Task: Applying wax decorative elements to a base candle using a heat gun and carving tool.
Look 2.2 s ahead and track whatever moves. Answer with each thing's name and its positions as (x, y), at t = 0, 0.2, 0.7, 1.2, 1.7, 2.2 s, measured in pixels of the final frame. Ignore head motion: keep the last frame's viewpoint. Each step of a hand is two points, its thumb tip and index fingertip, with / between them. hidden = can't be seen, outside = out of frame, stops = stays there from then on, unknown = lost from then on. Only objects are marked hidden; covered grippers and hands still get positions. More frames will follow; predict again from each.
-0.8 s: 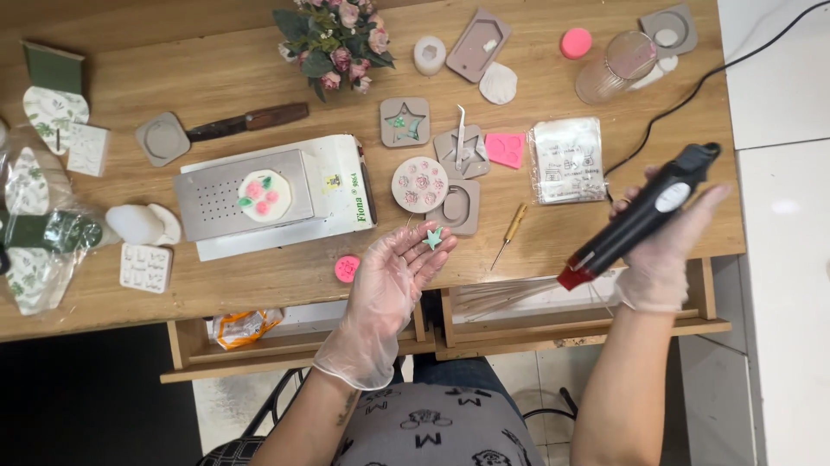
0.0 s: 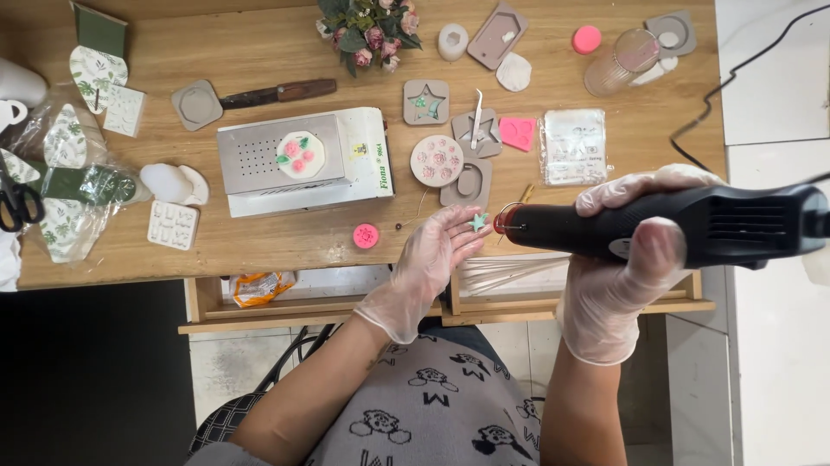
black heat gun with red nozzle: (661, 225) (649, 241) (638, 244) (694, 218) (603, 226) (612, 210)
small green wax star: (479, 221) (481, 222) (477, 223) (406, 237) (299, 270) (301, 271)
left hand: (455, 208)/(478, 209) (457, 209)/(480, 209) (451, 209)/(477, 211) (375, 221)/(407, 220) (263, 273)/(294, 260) (263, 274)/(295, 257)
right hand: (654, 220)/(671, 177) (630, 235)/(657, 193) (633, 236)/(669, 186) (821, 238)/(765, 184) (669, 207)/(633, 187) (668, 187)/(642, 189)

